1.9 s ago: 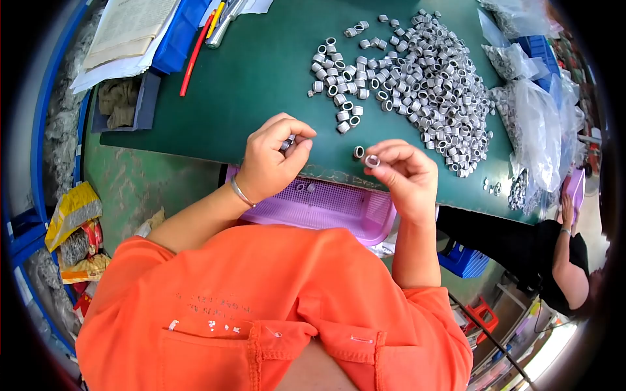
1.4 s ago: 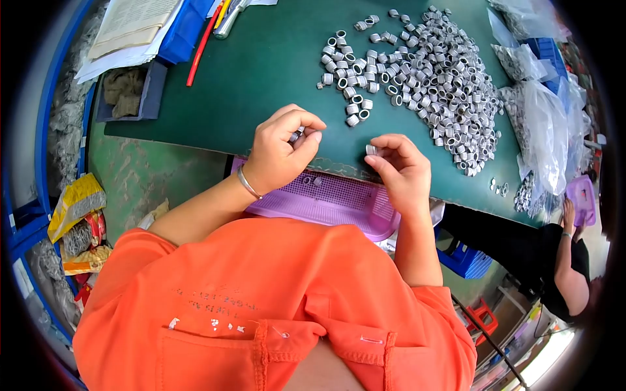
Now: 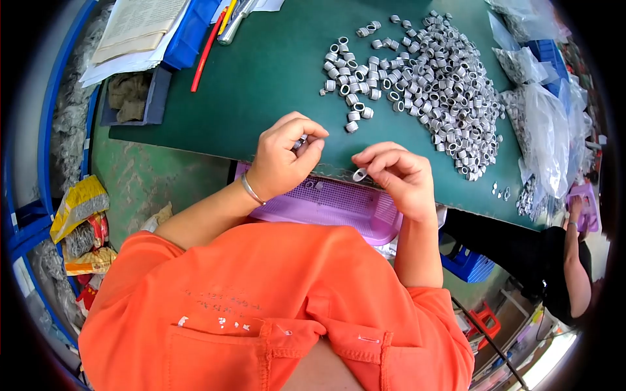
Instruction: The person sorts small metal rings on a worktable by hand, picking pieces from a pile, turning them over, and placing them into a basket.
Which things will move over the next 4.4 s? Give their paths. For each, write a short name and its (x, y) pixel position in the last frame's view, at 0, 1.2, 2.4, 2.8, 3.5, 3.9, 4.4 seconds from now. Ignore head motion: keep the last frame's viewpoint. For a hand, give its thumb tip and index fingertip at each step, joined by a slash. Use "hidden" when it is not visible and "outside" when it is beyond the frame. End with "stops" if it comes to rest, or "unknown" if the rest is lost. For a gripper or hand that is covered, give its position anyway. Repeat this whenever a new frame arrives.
small metal ring: (360, 175) (336, 203) stops
small metal ring: hidden hidden hidden hidden (385, 152) (389, 167) hidden
left hand: (316, 140)/(319, 135) (319, 142)/(320, 137) (317, 138)/(319, 137) (330, 122)/(327, 103) (317, 132)/(323, 129) stops
right hand: (371, 173)/(369, 169) (370, 126)/(369, 111) (315, 82)/(320, 59) (344, 126)/(340, 104) (391, 158)/(399, 147) (386, 174)/(393, 157) (419, 143)/(422, 130)

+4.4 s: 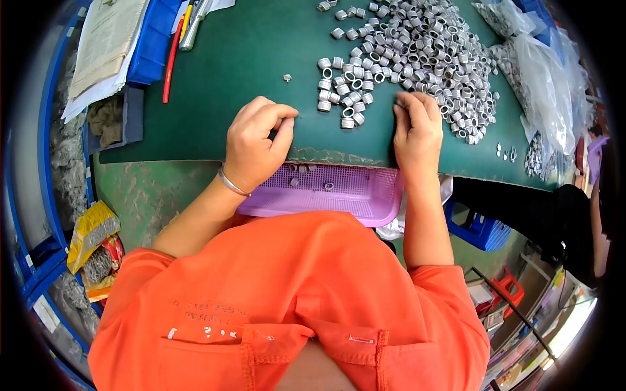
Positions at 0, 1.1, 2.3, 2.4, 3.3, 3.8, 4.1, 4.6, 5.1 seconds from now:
small metal ring: (359, 107) (359, 107) (369, 135) (362, 145) hidden hidden hidden hidden hidden
small metal ring: (347, 123) (347, 123) (347, 123) (347, 123) (342, 136) (337, 135) (320, 129) stops
small metal ring: hidden (354, 106) (354, 106) (354, 106) (354, 106) (354, 106) (352, 116) (362, 132) (337, 184)
left hand: (288, 116)/(292, 113) (288, 117)/(292, 112) (287, 118)/(292, 114) (289, 119)/(294, 114) (326, 145)/(334, 134) (330, 143)/(326, 134) (316, 136)/(308, 126) (303, 127)/(302, 123) (302, 128)/(301, 125)
right hand: (405, 110)/(406, 95) (352, 135)/(360, 124) (376, 139)/(368, 121) (366, 152)/(364, 136) (337, 143)/(365, 114) (364, 126)/(362, 114) (354, 123)/(361, 113) (362, 142)/(366, 113) (370, 144)/(362, 144)

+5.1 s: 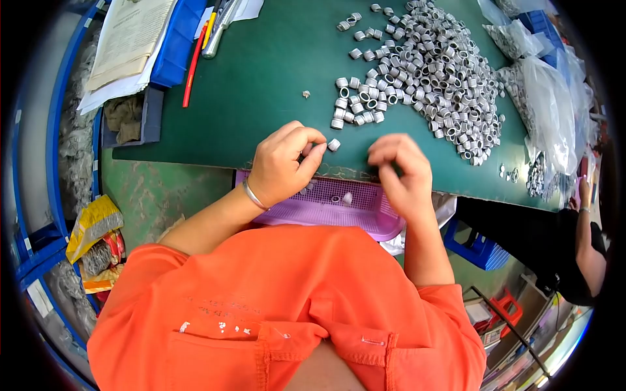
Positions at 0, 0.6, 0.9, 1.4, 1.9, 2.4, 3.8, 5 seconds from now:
small metal ring: (379, 116) (389, 140) (391, 155) hidden hidden hidden hidden hidden
small metal ring: (368, 116) (368, 116) (368, 116) (373, 129) (385, 145) (351, 179) hidden hidden
small metal ring: (359, 120) (359, 120) (359, 120) (359, 120) (359, 120) (359, 120) (359, 120) (321, 170)
small metal ring: hidden (337, 123) (337, 123) (337, 123) (337, 123) (337, 123) (358, 149) hidden
small metal ring: hidden hidden hidden hidden hidden hidden (346, 117) (352, 176)
left hand: (318, 144)/(317, 140) (318, 145)/(319, 142) (318, 146)/(320, 142) (315, 146)/(317, 143) (317, 146)/(319, 142) (316, 146)/(318, 143) outside (323, 180)/(320, 163)
right hand: (380, 162)/(373, 162) (387, 150)/(388, 127) (387, 164)/(390, 142) (375, 136)/(376, 124) (394, 149)/(386, 132) (372, 169)/(367, 162) (364, 156)/(363, 145) (364, 174)/(363, 165)

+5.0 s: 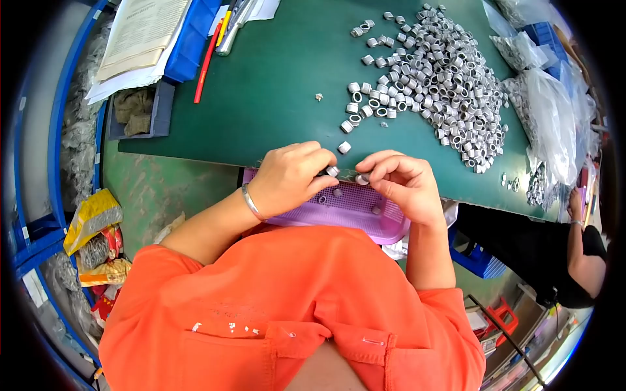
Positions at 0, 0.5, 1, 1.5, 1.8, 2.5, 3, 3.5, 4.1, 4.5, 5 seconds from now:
small metal ring: (344, 148) (344, 148) (344, 148) (344, 148) (344, 148) (357, 148) (365, 151) (370, 158) hidden hidden hidden
small metal ring: (333, 171) (336, 158) (340, 146) (337, 141) (336, 144) (336, 144) (338, 149) (339, 154) hidden hidden hidden
small metal ring: (346, 126) (346, 126) (345, 124) (367, 143) (371, 155) hidden hidden hidden hidden hidden hidden
small metal ring: (355, 119) (364, 137) hidden hidden hidden hidden hidden hidden hidden hidden hidden
small metal ring: hidden hidden hidden hidden hidden (365, 110) (365, 110) (365, 110) (368, 126) (364, 176) hidden
left hand: (332, 182)/(331, 165) (334, 170)/(335, 157) (334, 152)/(332, 140) (331, 147)/(329, 135) (329, 151)/(328, 138) (328, 151)/(329, 140) (335, 154)/(337, 141) (331, 151)/(335, 151) (307, 133)/(310, 131) (307, 129)/(312, 127) (325, 129)/(339, 137)
right hand: (374, 177)/(373, 168) (367, 139)/(366, 130) (349, 135)/(347, 128) (369, 148)/(366, 132) (377, 158)/(370, 144) (357, 154)/(356, 139) (369, 161)/(363, 138) (377, 166)/(364, 148) (371, 133)/(371, 119) (366, 187)/(363, 171) (343, 144)/(345, 135)

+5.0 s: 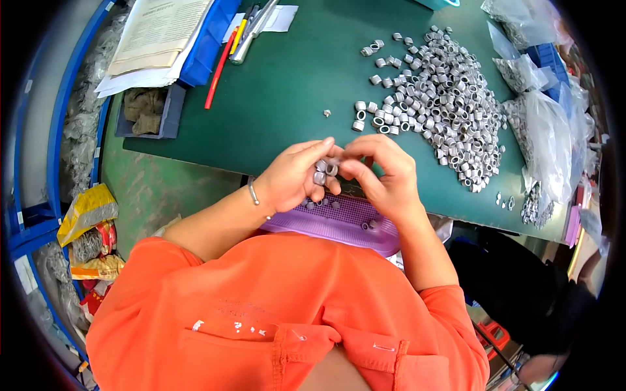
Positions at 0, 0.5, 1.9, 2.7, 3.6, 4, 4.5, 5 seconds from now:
handful of small metal rings: (324, 171) (312, 163) (315, 161) (315, 161) (313, 161) (313, 160) (312, 161) hidden
small metal ring: hidden hidden (400, 148) (402, 181) hidden hidden hidden hidden
small metal ring: hidden hidden (382, 160) (382, 160) (363, 213) hidden hidden hidden
small metal ring: hidden hidden (389, 148) (389, 148) (389, 148) (389, 161) hidden hidden
small metal ring: hidden hidden (373, 153) (373, 153) (373, 153) (373, 153) (373, 157) (382, 175)
left hand: (332, 145)/(345, 153) (309, 125)/(327, 144) (324, 133)/(327, 150) stops
right hand: (349, 161)/(351, 152) (326, 160)/(319, 144) (393, 191)/(392, 186) (401, 188)/(404, 170) (386, 184)/(379, 173) (388, 168)/(384, 152) (378, 160)/(375, 150) (384, 179)/(380, 167)

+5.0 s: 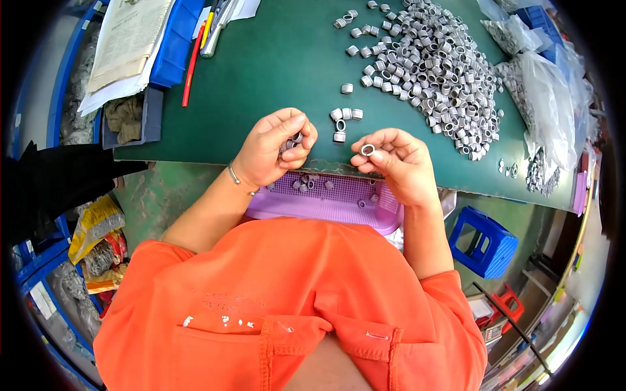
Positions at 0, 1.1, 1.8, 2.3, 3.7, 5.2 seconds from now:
small metal ring: (357, 114) (373, 138) hidden hidden hidden hidden
small metal ring: (347, 89) (347, 89) (370, 108) (388, 124) hidden hidden
right hand: (370, 154)/(365, 142) (377, 145)/(371, 126) (356, 96)/(353, 86) (400, 119)/(387, 112) (341, 144)/(346, 132) (347, 132)/(347, 113)

